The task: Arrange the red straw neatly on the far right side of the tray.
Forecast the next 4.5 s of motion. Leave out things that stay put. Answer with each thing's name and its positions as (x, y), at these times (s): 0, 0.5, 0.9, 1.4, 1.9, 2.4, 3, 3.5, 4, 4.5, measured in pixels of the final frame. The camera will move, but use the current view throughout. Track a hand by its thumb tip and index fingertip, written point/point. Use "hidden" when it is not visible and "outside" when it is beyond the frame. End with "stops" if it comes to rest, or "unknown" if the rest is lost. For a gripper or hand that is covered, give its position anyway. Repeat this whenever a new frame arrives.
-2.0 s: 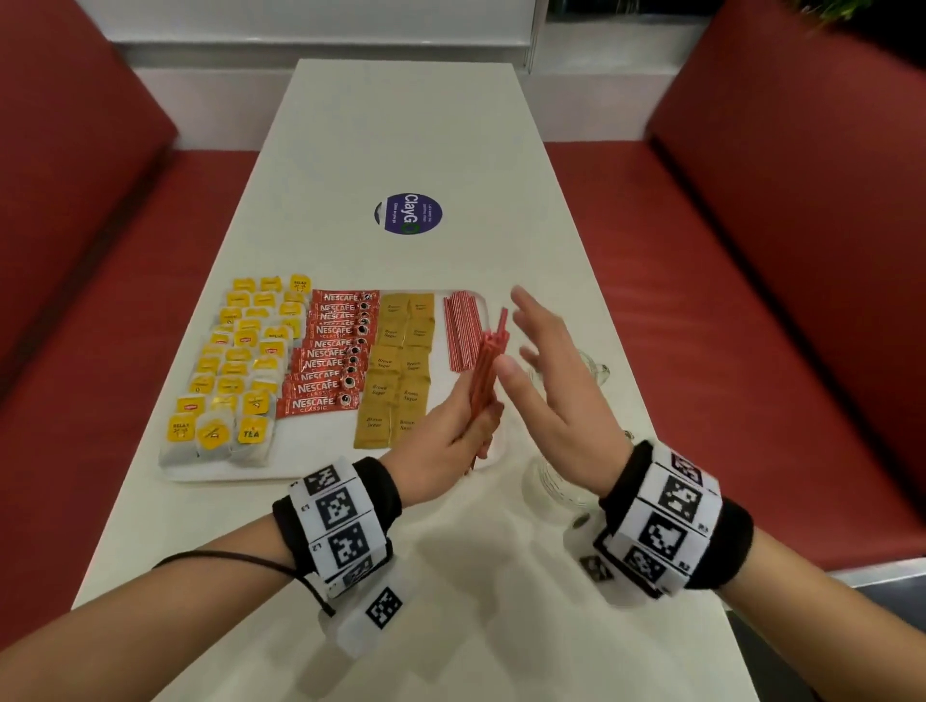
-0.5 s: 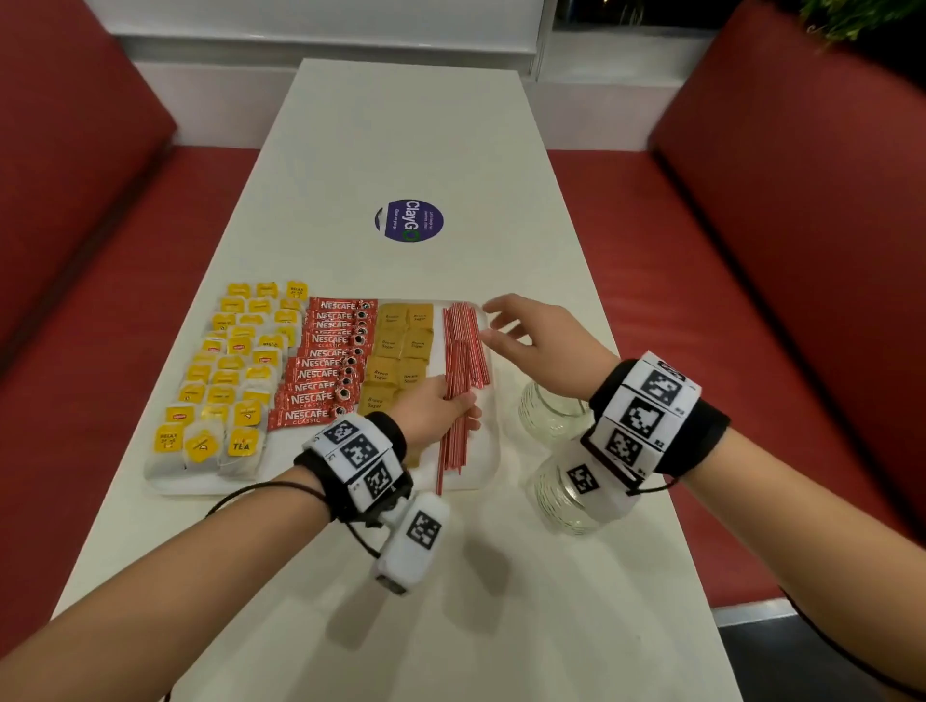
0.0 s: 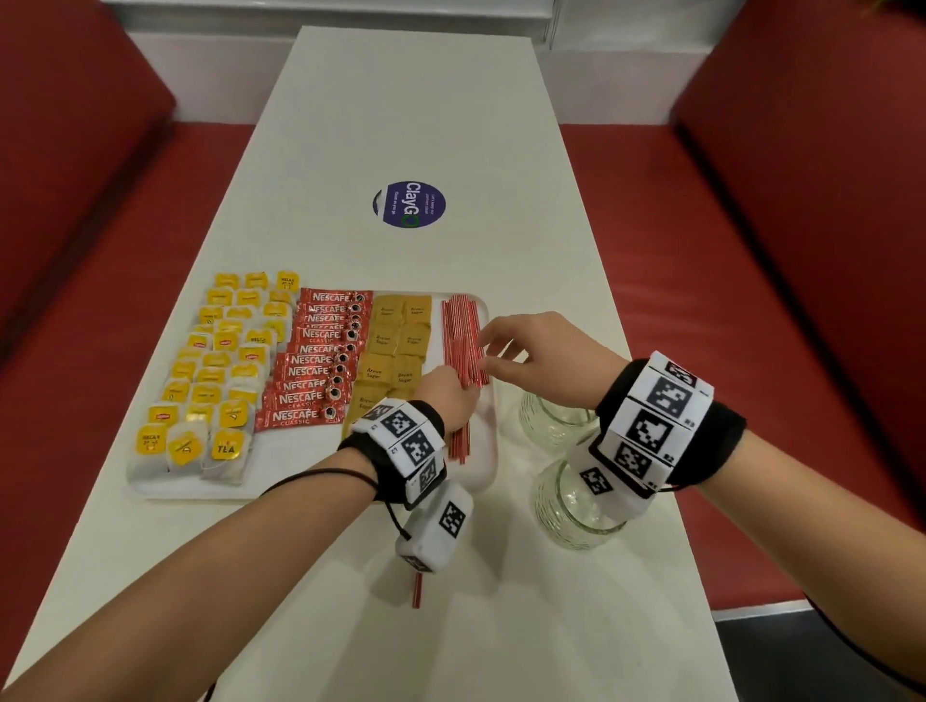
bundle of red straws: (462, 394) (449, 393) (432, 394) (442, 387) (456, 385) (459, 392) (454, 396) (456, 402) (457, 392) (455, 394)
single red straw: (418, 579) (418, 579) (421, 548) (464, 475) hidden hidden hidden hidden hidden hidden
left hand: (473, 381)/(464, 393) (466, 373)/(466, 387) (443, 372)/(445, 390) (460, 368)/(466, 370) (475, 354)/(487, 364) (479, 370)/(498, 357) (477, 387)/(497, 383) (480, 389)/(491, 389) (474, 395)/(481, 406) (478, 382)/(475, 383)
right hand: (480, 358)/(474, 346) (480, 504)/(473, 489) (434, 513)/(419, 509) (458, 420)/(452, 431) (469, 368)/(471, 292) (456, 478)/(436, 310) (443, 474)/(431, 348) (449, 354)/(445, 331) (452, 372)/(458, 365) (444, 344)/(451, 342)

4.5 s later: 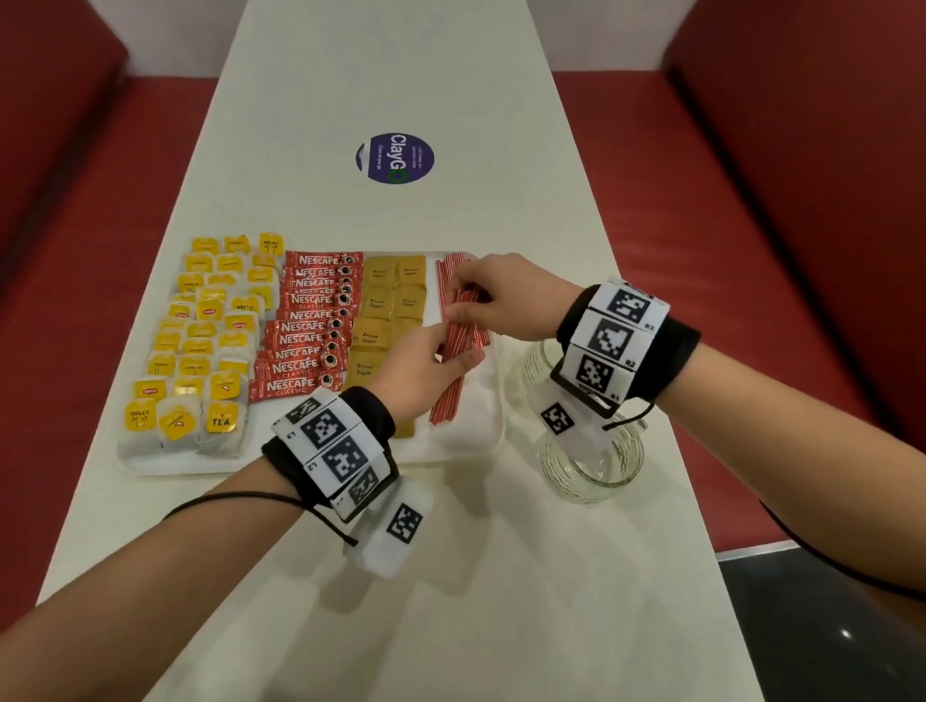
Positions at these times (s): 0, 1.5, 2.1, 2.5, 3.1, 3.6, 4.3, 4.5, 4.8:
bundle of red straws: (457, 355) (467, 389) (467, 388) (462, 388) stops
left hand: (481, 341)/(478, 343) (451, 438)/(456, 340) (466, 419)/(467, 365) (453, 426)/(465, 351) (446, 419)/(449, 356) (454, 414)/(456, 356) (454, 340)/(455, 289) (455, 328)/(447, 280) (452, 320)/(446, 272)
right hand: (445, 303)/(452, 301) (496, 346)/(491, 349) (454, 353)/(451, 354) (457, 407)/(470, 389) (430, 411)/(462, 399) (445, 409)/(462, 397) (447, 317)/(457, 316) (448, 304)/(457, 308) (446, 301)/(458, 301)

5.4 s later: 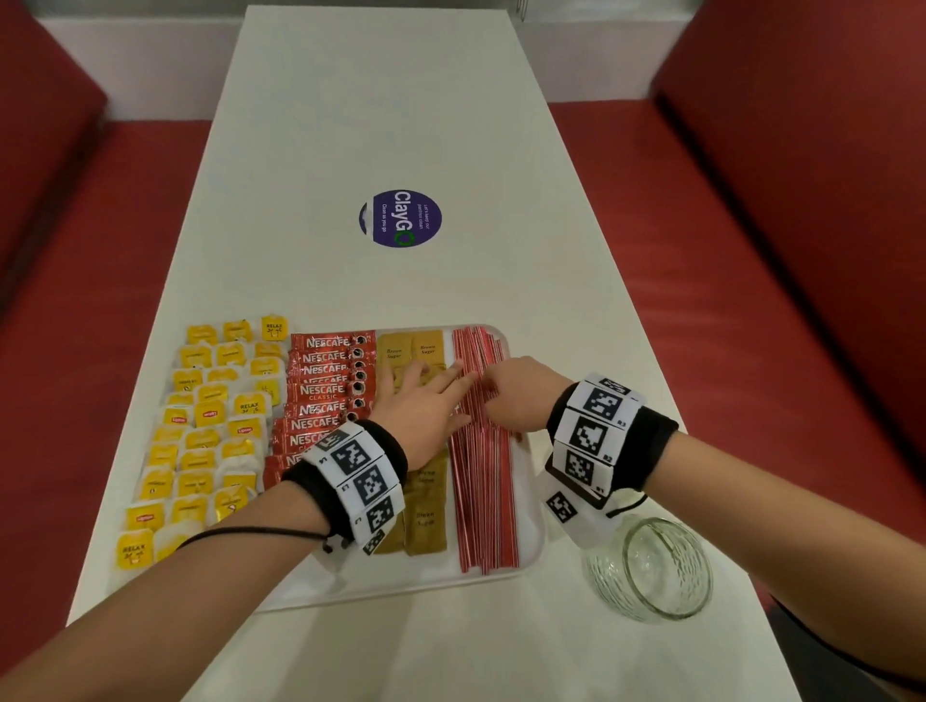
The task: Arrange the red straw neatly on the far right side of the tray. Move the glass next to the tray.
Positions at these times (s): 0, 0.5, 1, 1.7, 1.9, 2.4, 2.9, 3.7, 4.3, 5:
bundle of red straws: (485, 481) (486, 478) (484, 473) (476, 309) stops
white tray of sachets: (330, 456) (330, 456) (330, 456) (343, 456) (343, 451) (346, 458) (346, 387) (358, 296) stops
left hand: (473, 412)/(476, 363) (471, 413)/(479, 373) (469, 416)/(478, 377) (140, 413)/(126, 423) (150, 433)/(159, 444) (150, 452)/(151, 451) (157, 384)/(159, 381) (202, 292)/(203, 289) (204, 293)/(206, 292) (177, 250)/(173, 257)
right hand: (487, 399)/(486, 397) (486, 404)/(488, 414) (484, 414)/(492, 432) (474, 396)/(487, 372) (483, 408)/(502, 409) (515, 401)/(517, 409) (516, 333)/(519, 329) (504, 261)/(511, 262) (503, 263)/(508, 261) (488, 257)/(505, 227)

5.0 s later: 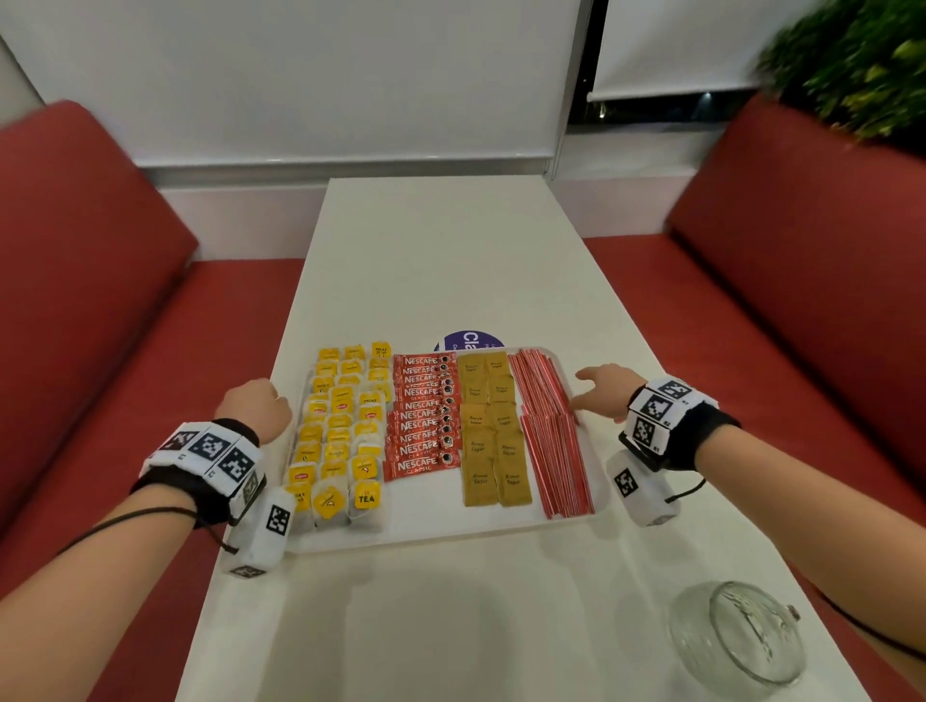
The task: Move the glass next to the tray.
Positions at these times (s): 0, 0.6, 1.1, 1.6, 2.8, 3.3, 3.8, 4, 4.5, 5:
clear glass mug: (735, 637) (735, 637) (735, 637) (735, 637) (721, 621) (677, 467) hidden hidden hidden (622, 368)
clear glass mug: outside outside outside outside outside hidden hidden hidden hidden (795, 697)
left hand: (278, 399)/(270, 402) (614, 613)/(590, 576) outside outside outside unknown
right hand: (568, 403)/(578, 371) (765, 624)/(750, 559) outside (859, 670)/(796, 563) (777, 692)/(693, 583) (708, 498)/(656, 420) unknown

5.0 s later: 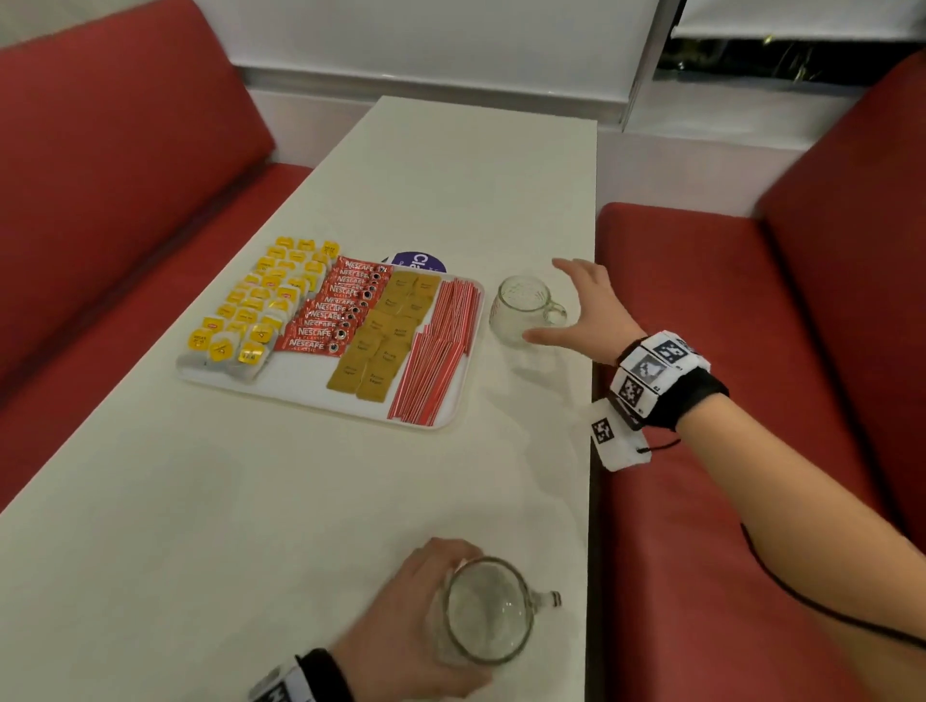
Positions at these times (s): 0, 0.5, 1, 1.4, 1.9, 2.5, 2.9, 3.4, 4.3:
clear glass mug: (483, 612) (515, 431) (506, 381) (506, 377) stops
left hand: (497, 683)/(493, 557) (528, 477)/(507, 392) (514, 415)/(499, 349) (513, 412)/(500, 344) (525, 418)/(470, 342) (524, 414)/(479, 345) (525, 415)/(483, 345) (529, 403)/(498, 340) (526, 408)/(486, 329)
right hand: (525, 337)/(553, 264) (578, 469)/(583, 423) (565, 392)/(569, 358) (564, 366)/(566, 337) (531, 326)/(534, 271) (519, 327)/(516, 272) (522, 312)/(531, 252) (568, 381)/(567, 329) (565, 395)/(565, 340)

